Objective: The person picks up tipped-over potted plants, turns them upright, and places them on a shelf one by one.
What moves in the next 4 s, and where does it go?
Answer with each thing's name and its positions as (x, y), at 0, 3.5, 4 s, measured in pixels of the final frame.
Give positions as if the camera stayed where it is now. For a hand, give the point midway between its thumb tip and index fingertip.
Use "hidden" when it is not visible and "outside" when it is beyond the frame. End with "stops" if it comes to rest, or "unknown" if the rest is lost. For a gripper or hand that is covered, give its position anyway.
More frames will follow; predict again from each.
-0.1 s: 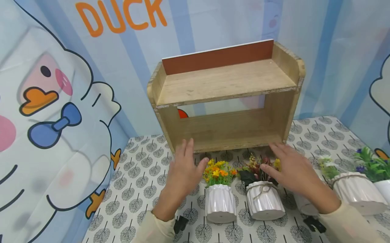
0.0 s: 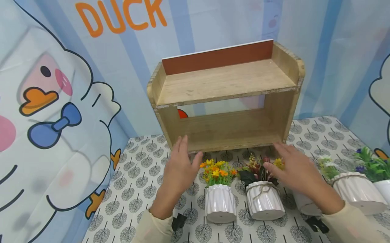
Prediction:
left hand: (193, 142) (156, 99) unknown

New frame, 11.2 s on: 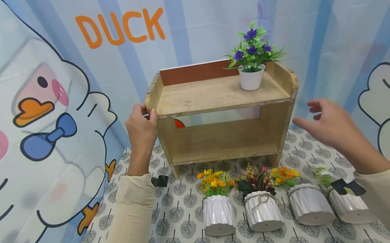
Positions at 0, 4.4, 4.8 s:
white daisies in ribbed white pot: (346, 198) hidden (341, 175)

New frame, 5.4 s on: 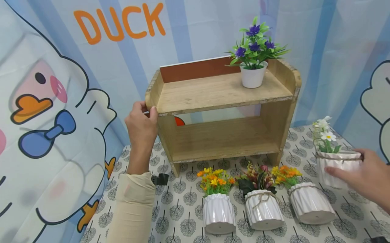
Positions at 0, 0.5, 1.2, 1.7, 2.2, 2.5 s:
white daisies in ribbed white pot: (337, 161) (330, 152) (319, 138) (307, 125) (293, 115) (280, 108)
right hand: (329, 158) (322, 149) (309, 136) (299, 125) (287, 117) (276, 111)

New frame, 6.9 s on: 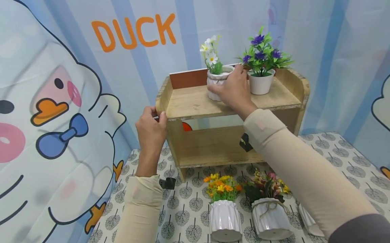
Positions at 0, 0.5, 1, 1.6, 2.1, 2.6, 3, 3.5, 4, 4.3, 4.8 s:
right hand: (219, 80) (222, 81) (224, 85) (232, 95) (242, 106) (253, 120) (259, 133) (268, 151) (281, 169) (286, 173) (300, 184)

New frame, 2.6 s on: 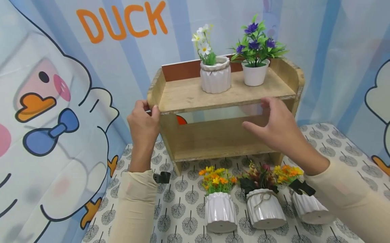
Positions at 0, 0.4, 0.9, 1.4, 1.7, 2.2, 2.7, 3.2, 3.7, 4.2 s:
yellow-orange flowers in ribbed white pot: (307, 198) (307, 198) (307, 198) (307, 198) (307, 198) (307, 198) (313, 191) (311, 191) (310, 191) (305, 183)
right hand: (248, 112) (253, 126) (263, 144) (275, 161) (281, 165) (293, 175) (300, 189) (301, 192) (300, 187) (299, 178)

